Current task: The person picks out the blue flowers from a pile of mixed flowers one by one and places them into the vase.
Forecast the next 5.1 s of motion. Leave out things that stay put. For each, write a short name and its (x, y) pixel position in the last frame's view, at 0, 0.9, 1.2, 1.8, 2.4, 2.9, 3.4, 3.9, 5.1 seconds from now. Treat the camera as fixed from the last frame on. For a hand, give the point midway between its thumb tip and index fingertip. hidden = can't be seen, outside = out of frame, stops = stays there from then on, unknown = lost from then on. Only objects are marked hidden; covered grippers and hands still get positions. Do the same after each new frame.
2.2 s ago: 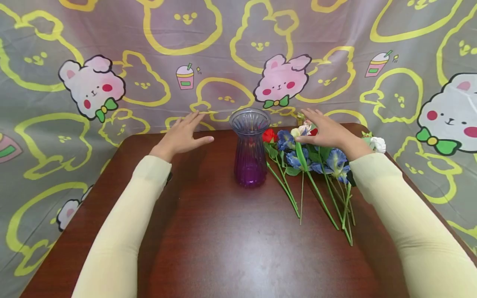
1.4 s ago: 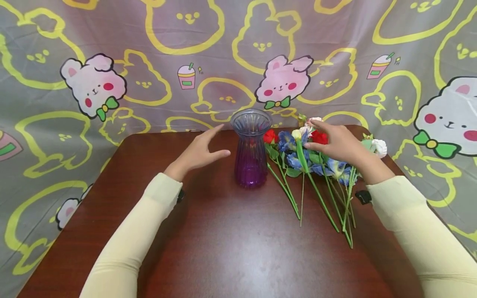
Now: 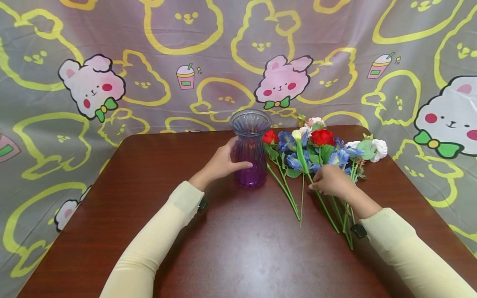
yellow tulip with green stem: (309, 175) (311, 171) (298, 166) (280, 178) (278, 181) (282, 183) stops
blue iris flower: (288, 145) (288, 145) (288, 145) (288, 145) (288, 145) (288, 145) (288, 145) (294, 144) (299, 115)
right hand: (314, 190) (317, 183) (302, 179) (284, 187) (282, 191) (307, 178) (317, 189) (318, 191) (315, 169)

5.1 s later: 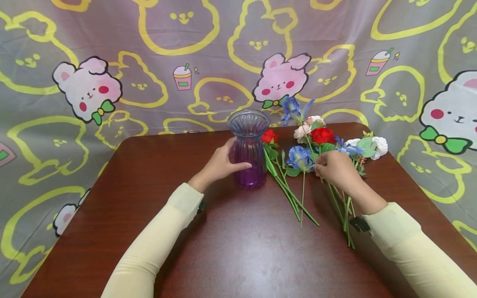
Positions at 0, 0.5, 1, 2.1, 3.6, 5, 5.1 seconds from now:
blue iris flower: (297, 114) (291, 80) (262, 65) (197, 95) (159, 59) (208, 71) (209, 74)
left hand: (247, 151) (247, 151) (246, 149) (216, 118) (189, 82) (224, 89) (225, 92)
right hand: (315, 169) (300, 147) (276, 145) (236, 164) (260, 147) (248, 146) (249, 146)

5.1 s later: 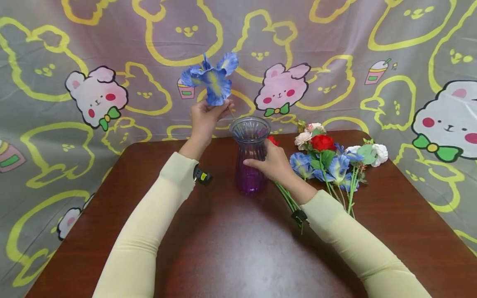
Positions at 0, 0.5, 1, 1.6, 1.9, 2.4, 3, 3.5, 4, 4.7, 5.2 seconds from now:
blue iris flower: (212, 82) (223, 92) (229, 101) (241, 104) (243, 104) (245, 107) (250, 123) stops
left hand: (227, 99) (235, 108) (237, 111) (239, 119) (240, 119) (234, 120) (234, 124) (233, 130) (242, 143) (246, 144) (246, 144)

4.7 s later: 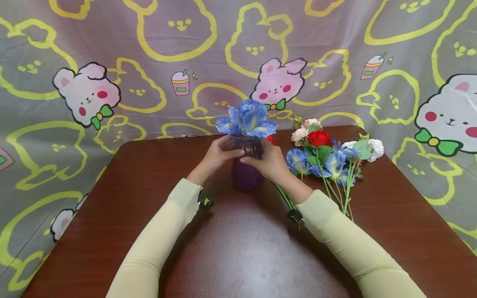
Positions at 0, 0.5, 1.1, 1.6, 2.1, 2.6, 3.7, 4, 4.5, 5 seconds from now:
blue iris flower: (298, 161) (298, 161) (298, 161) (298, 161) (298, 161) (298, 162) (297, 159) (296, 156) (294, 152) (300, 144)
right hand: (247, 149) (248, 151) (276, 156) (299, 174) (303, 196) (302, 203) (308, 202) (309, 200) (309, 197) (308, 186)

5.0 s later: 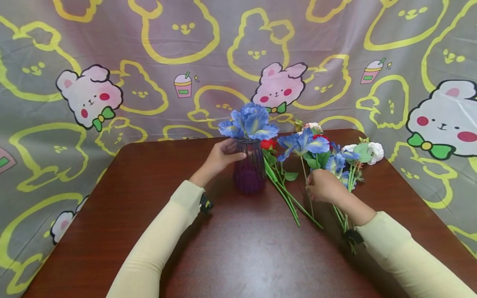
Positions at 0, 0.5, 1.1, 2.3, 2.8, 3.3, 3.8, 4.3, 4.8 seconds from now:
blue iris flower: (301, 147) (308, 131) (313, 101) (260, 104) (228, 115) (212, 127) (206, 132) (194, 124) (175, 112)
left hand: (242, 146) (243, 145) (244, 145) (232, 145) (219, 140) (221, 141) (219, 142) (209, 137) (192, 124)
right hand: (309, 189) (309, 172) (303, 149) (261, 152) (244, 158) (234, 167) (232, 170) (236, 165) (254, 155)

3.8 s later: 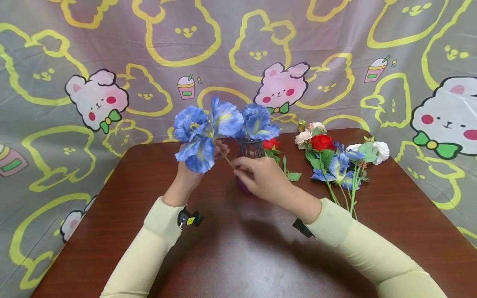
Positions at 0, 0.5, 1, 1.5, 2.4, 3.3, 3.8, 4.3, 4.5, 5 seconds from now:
blue iris flower: (206, 132) (195, 125) (176, 113) (161, 103) (149, 88) (151, 68) (171, 75) (195, 86) (202, 90) (217, 99)
left hand: (219, 143) (210, 138) (193, 125) (179, 114) (170, 99) (173, 84) (192, 88) (210, 96) (215, 100) (228, 111)
right hand: (233, 170) (238, 165) (255, 155) stops

